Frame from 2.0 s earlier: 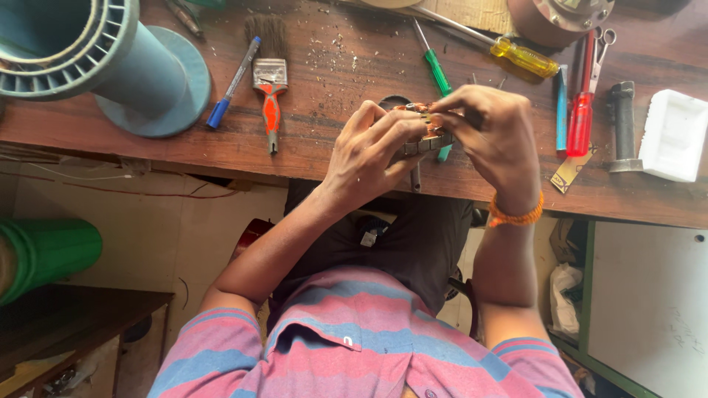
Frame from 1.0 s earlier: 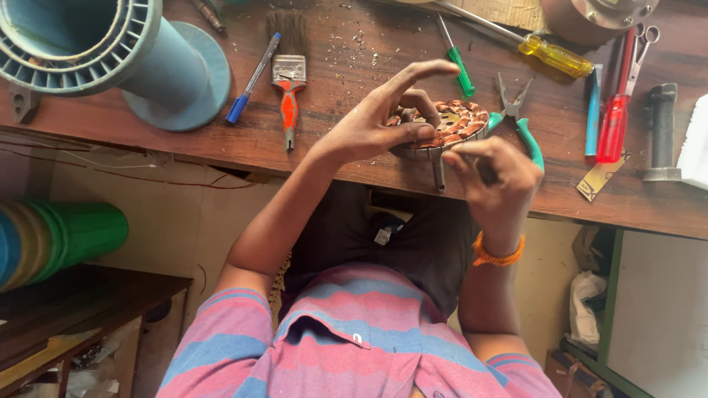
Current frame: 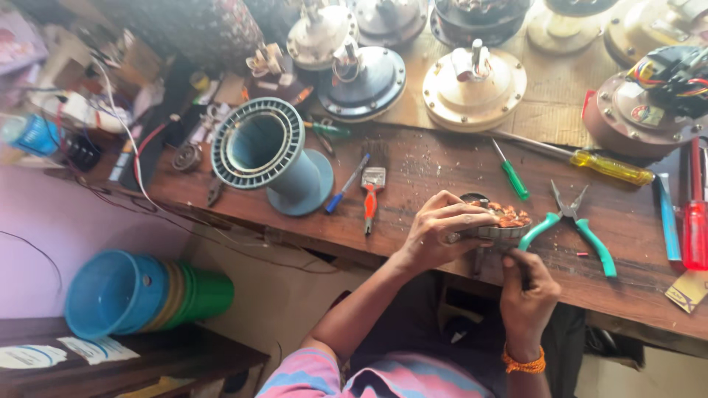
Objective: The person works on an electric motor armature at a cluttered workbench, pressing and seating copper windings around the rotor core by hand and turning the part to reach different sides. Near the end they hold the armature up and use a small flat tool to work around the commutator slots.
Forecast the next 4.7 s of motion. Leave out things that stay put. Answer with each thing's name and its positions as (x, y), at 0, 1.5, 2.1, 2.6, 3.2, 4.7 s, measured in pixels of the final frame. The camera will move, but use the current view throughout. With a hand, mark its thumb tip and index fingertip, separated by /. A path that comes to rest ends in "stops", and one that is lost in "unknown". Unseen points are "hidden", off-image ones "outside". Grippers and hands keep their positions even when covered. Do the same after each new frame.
left hand: (488, 245)/(494, 215) (486, 250)/(485, 226) (492, 253)/(486, 224) (490, 247)/(482, 224) (492, 243)/(482, 214) (495, 255)/(501, 227)
right hand: (506, 256)/(508, 251) (525, 273)/(520, 271) (518, 234)/(507, 223) (534, 230)/(526, 220) (495, 199)/(487, 196) (512, 268)/(514, 267)

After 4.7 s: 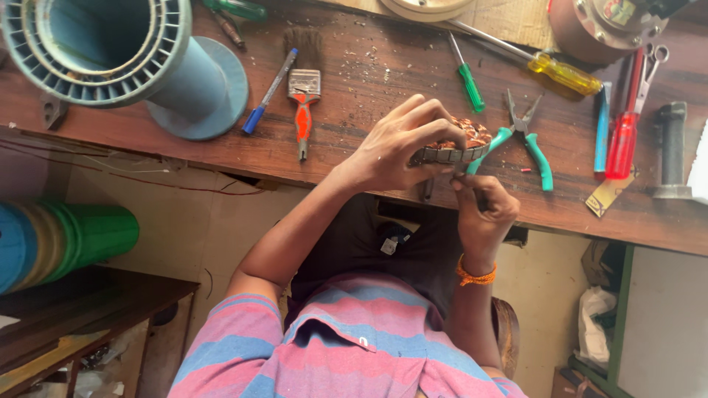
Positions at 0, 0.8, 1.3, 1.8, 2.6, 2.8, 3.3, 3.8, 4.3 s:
left hand: (449, 172)/(460, 141) (455, 161)/(441, 62) (441, 139)/(456, 79) (449, 177)/(463, 131) (452, 168)/(459, 123) (457, 175)/(454, 100) (449, 136)/(454, 55) (449, 180)/(468, 129) (454, 171)/(461, 142)
right hand: (456, 181)/(459, 180) (466, 116)/(478, 114) (450, 163)/(463, 158) (452, 179)/(456, 187) (474, 133)/(473, 127) (469, 126)/(471, 120) (449, 148)/(468, 142) (448, 176)/(457, 184) (489, 157)/(499, 155)

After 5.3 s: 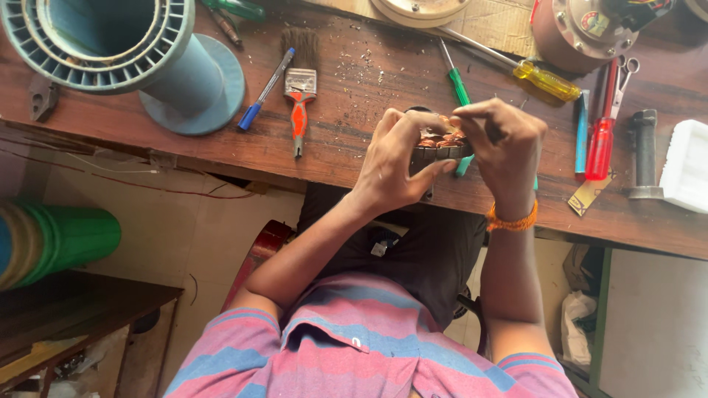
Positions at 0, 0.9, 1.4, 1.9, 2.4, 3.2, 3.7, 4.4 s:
left hand: (450, 164)/(443, 123) (432, 130)/(456, 52) (430, 142)/(452, 68) (448, 171)/(464, 118) (442, 162)/(448, 134) (444, 135)/(439, 48) (432, 136)/(453, 112) (430, 137)/(448, 120)
right hand: (456, 116)/(463, 110) (434, 155)/(442, 149) (432, 168)/(435, 165) (447, 176)/(450, 177) (469, 148)/(478, 146) (454, 112)/(465, 109) (437, 164)/(446, 161) (437, 176)/(439, 171)

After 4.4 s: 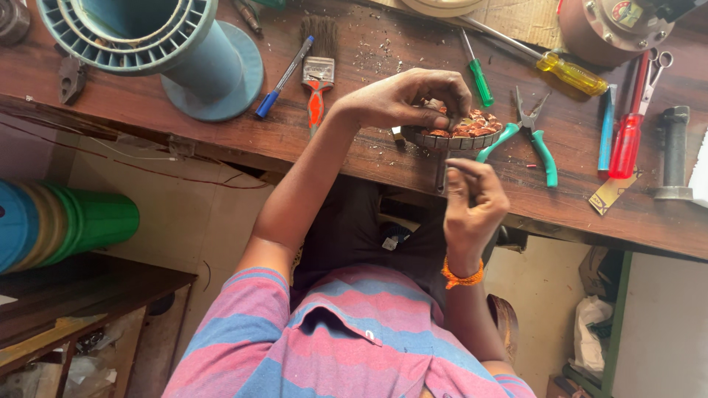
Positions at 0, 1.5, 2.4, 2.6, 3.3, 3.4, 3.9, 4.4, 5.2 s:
copper-wound motor armature: (456, 127) (459, 128) (460, 128) (462, 129) (471, 126) (467, 127) (460, 130) stops
left hand: (447, 129)/(465, 112) (455, 123)/(448, 50) (454, 133)/(487, 56) (453, 134)/(485, 47) (467, 155)/(474, 123) (460, 153)/(469, 123) (455, 153)/(462, 123) (462, 157)/(457, 86) (449, 128)/(487, 51)
right hand: (452, 169)/(455, 164) (482, 108)/(490, 104) (450, 159)/(457, 163) (445, 164)/(449, 167) (464, 156)/(471, 152) (466, 158)/(470, 160) (485, 136)/(495, 135) (473, 112)/(478, 105) (447, 157)/(458, 157)

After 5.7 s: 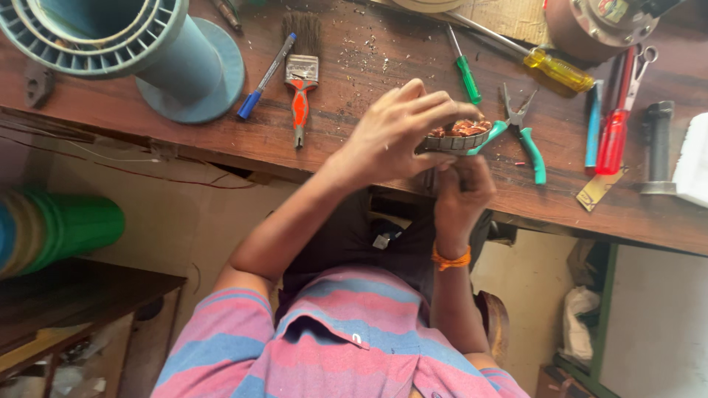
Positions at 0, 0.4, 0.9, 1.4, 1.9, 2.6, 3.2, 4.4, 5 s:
copper-wound motor armature: (451, 134) (450, 131) (448, 130) (441, 129) (440, 129) (453, 130) (438, 128) (428, 126) (439, 127)
small green-handled screwdriver: (464, 67) (464, 67) (464, 67) (464, 67) (464, 67) (464, 67) (464, 67) (489, 194) (450, 184)
left hand: (446, 166)/(474, 111) (446, 160)/(455, 130) (451, 155)/(457, 129) (462, 128)/(440, 58) (450, 131)/(476, 50) (440, 169)/(459, 124) (419, 151)/(422, 128) (405, 151)/(402, 122) (414, 156)/(400, 116)
right hand: (442, 161)/(445, 163) (467, 159)/(477, 157) (468, 124)/(479, 122) (462, 112)/(475, 108) (452, 131)/(468, 131) (437, 168)/(439, 169) (409, 169)/(419, 164) (465, 195)/(474, 166) (433, 185)/(445, 167)

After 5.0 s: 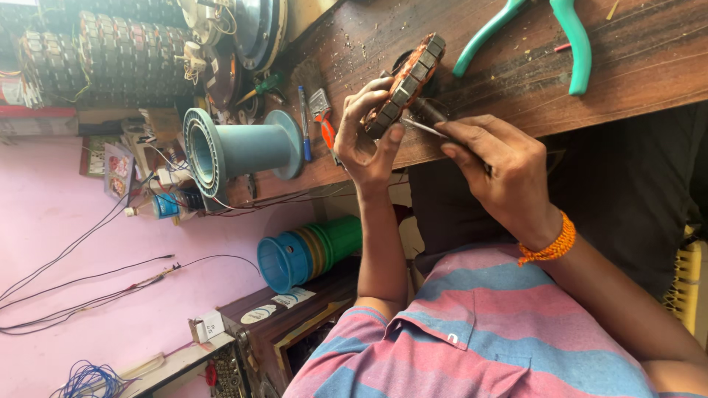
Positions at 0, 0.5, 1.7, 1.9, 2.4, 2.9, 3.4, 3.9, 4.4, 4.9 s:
copper-wound motor armature: (405, 86) (406, 87) (406, 87) (406, 87) (406, 87) (406, 87) (412, 81) (422, 77) stops
small green-handled screwdriver: (448, 138) (461, 147) (452, 184) (445, 182) (443, 193) (434, 189) (470, 146) (458, 142) (455, 142) (452, 138)
left hand: (406, 126)/(383, 94) (383, 139)/(351, 121) (421, 159)/(431, 152) (422, 162)/(426, 146) (335, 153)/(360, 143) (416, 171)/(418, 158) (422, 133)/(380, 104) (421, 111)/(392, 85) stops
right hand: (443, 143)/(443, 119) (459, 145)/(450, 131) (466, 174)/(461, 164) (459, 175)/(453, 161) (457, 183)/(450, 177) (447, 191)/(447, 177) (477, 132)/(471, 107) (462, 140)/(454, 118) stops

